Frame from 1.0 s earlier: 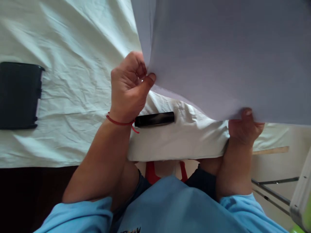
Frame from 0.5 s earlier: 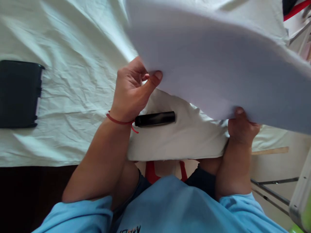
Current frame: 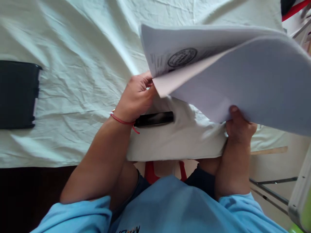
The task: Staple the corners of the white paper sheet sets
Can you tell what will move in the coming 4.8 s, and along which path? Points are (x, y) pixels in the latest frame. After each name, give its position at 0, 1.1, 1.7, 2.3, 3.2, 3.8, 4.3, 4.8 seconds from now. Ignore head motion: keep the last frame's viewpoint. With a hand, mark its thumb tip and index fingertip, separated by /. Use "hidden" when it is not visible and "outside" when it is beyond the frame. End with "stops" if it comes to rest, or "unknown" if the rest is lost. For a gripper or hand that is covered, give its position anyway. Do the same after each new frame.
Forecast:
stack of white paper sheets: (228, 74) (223, 65) (228, 84) (230, 91) (230, 93) (231, 94) (232, 81) (229, 76)
black stapler: (154, 119) (154, 119) (154, 119) (154, 119) (154, 118) (155, 119) (156, 125) (156, 125)
left hand: (174, 79)/(170, 88) (173, 87)/(163, 97) (163, 109)/(167, 104) (167, 106)/(169, 102) (166, 118)/(171, 117) (166, 117)/(169, 118) (170, 111)/(163, 116) (170, 101)/(161, 106)

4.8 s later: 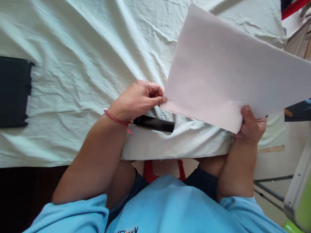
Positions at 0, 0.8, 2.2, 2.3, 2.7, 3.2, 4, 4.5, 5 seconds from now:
stack of white paper sheets: (228, 74) (230, 70) (225, 68) (225, 68) (226, 67) (228, 65) (226, 64) (226, 101) (230, 62)
right hand: (244, 106)/(250, 103) (245, 105)/(251, 101) (245, 104)/(248, 99) (245, 104)/(249, 99) (245, 104)/(247, 100) (246, 104)/(249, 100) (245, 113)/(248, 107) (234, 111)/(243, 108) (234, 109)/(243, 105)

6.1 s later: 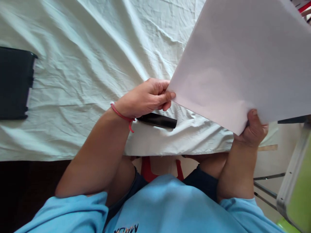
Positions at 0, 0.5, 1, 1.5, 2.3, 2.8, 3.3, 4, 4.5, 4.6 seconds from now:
stack of white paper sheets: (243, 65) (240, 70) (237, 85) (233, 91) (227, 92) (233, 85) (229, 73) (220, 70) (222, 68) (219, 70)
black stapler: (157, 120) (157, 120) (161, 120) (158, 108) (158, 109) (157, 120) (154, 118) stops
left hand: (181, 96)/(169, 104) (180, 96)/(174, 104) (160, 127)/(165, 120) (162, 116)/(164, 109) (167, 108)/(163, 107) (168, 116)/(163, 117) (170, 93)/(164, 92) (169, 88)/(154, 98) (171, 70)/(157, 86) (172, 80)/(159, 83)
right hand: (251, 110)/(256, 106) (250, 110)/(255, 107) (245, 111)/(250, 109) (241, 113)/(246, 110) (238, 113)/(244, 110) (242, 109)/(247, 106) (241, 107)/(245, 104) (239, 101)/(241, 101) stops

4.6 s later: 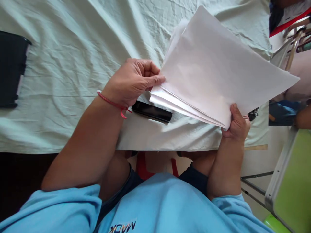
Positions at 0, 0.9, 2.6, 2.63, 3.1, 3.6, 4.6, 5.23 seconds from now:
stack of white paper sheets: (216, 70) (221, 67) (230, 70) (227, 63) (232, 60) (230, 60) (217, 95) (224, 100)
left hand: (171, 77)/(158, 79) (174, 62)/(154, 82) (183, 64)/(168, 81) (181, 63)/(169, 78) (174, 71)/(167, 83) (170, 83)/(170, 87) (162, 103)/(164, 101) (164, 117)/(164, 112)
right hand: (234, 102)/(237, 100) (234, 101)/(236, 99) (224, 106)/(233, 103) (225, 106)/(233, 103) (231, 105)/(239, 100) (232, 106)/(240, 101) (226, 114)/(232, 112) (234, 118)/(241, 114)

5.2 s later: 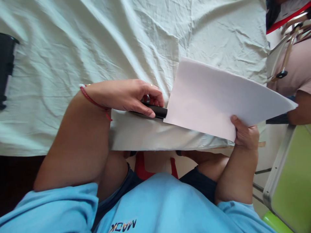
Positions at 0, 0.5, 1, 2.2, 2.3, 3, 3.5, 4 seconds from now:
stack of white paper sheets: (221, 98) (216, 96) (216, 94) (210, 74) (211, 72) (220, 67) (222, 67) (224, 63)
left hand: (159, 116)/(160, 111) (161, 112)/(161, 111) (160, 110)/(159, 112) (162, 80)/(154, 82) (165, 73)/(151, 83) (165, 81)/(152, 88) (165, 90)/(151, 92) (166, 75)/(152, 88)
right hand: (231, 116)/(238, 112) (226, 113)/(233, 111) (227, 111)/(232, 109) (229, 100)/(233, 100) (229, 100)/(233, 99) (234, 101)/(237, 99) (235, 101)/(239, 98) (236, 101)/(240, 99)

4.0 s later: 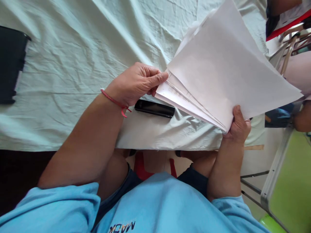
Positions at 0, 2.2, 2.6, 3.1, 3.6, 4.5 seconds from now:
stack of white paper sheets: (227, 68) (226, 69) (238, 63) (232, 67) (229, 70) (220, 94)
left hand: (172, 77)/(159, 89) (172, 78)/(173, 86) (174, 75)/(167, 87) (170, 85)/(166, 92) (171, 88)/(165, 94) (165, 101)/(162, 102)
right hand: (237, 104)/(241, 102) (223, 108)/(234, 105) (233, 107)/(243, 103) (234, 106)/(243, 102) (231, 107)/(239, 104) (229, 114)/(235, 112)

